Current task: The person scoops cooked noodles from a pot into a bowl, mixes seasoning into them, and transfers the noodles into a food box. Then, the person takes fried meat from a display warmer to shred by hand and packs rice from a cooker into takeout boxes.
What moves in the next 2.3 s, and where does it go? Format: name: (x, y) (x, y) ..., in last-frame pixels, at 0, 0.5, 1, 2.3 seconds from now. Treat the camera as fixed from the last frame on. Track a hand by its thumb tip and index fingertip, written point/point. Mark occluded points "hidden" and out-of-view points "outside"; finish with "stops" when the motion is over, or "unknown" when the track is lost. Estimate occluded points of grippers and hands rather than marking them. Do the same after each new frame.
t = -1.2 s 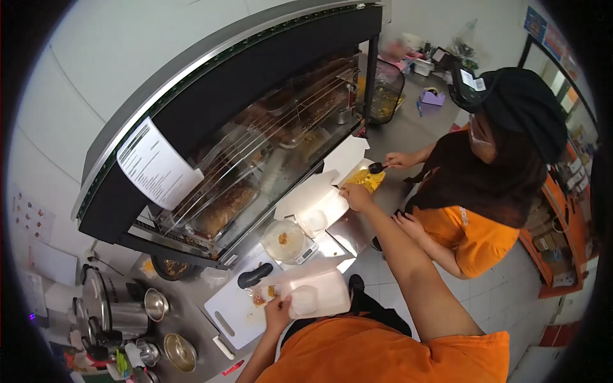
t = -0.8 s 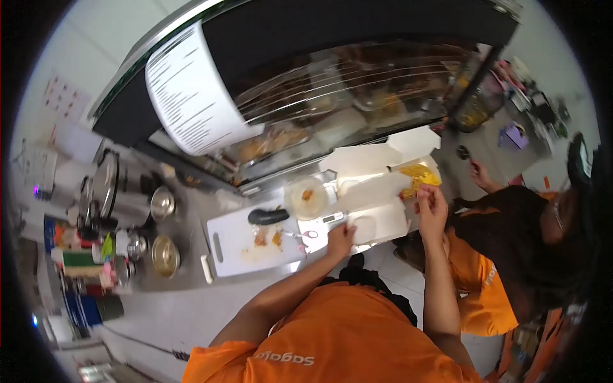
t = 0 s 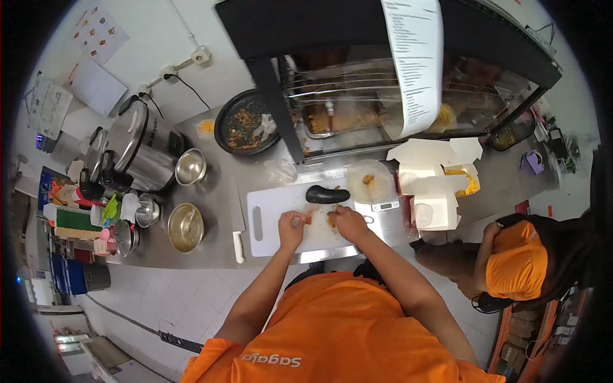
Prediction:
small clear plastic bag of fried meat: (306, 218) (281, 222) (302, 229) (310, 238)
small piece of fried meat: (331, 220) (320, 218) (310, 230) (314, 238)
left hand: (303, 216)/(298, 215) (289, 228)/(285, 217) (299, 235)/(302, 223) (311, 239)/(312, 240)
right hand: (337, 218)/(336, 216) (325, 219)/(329, 214) (315, 231)/(319, 224) (314, 242)/(317, 230)

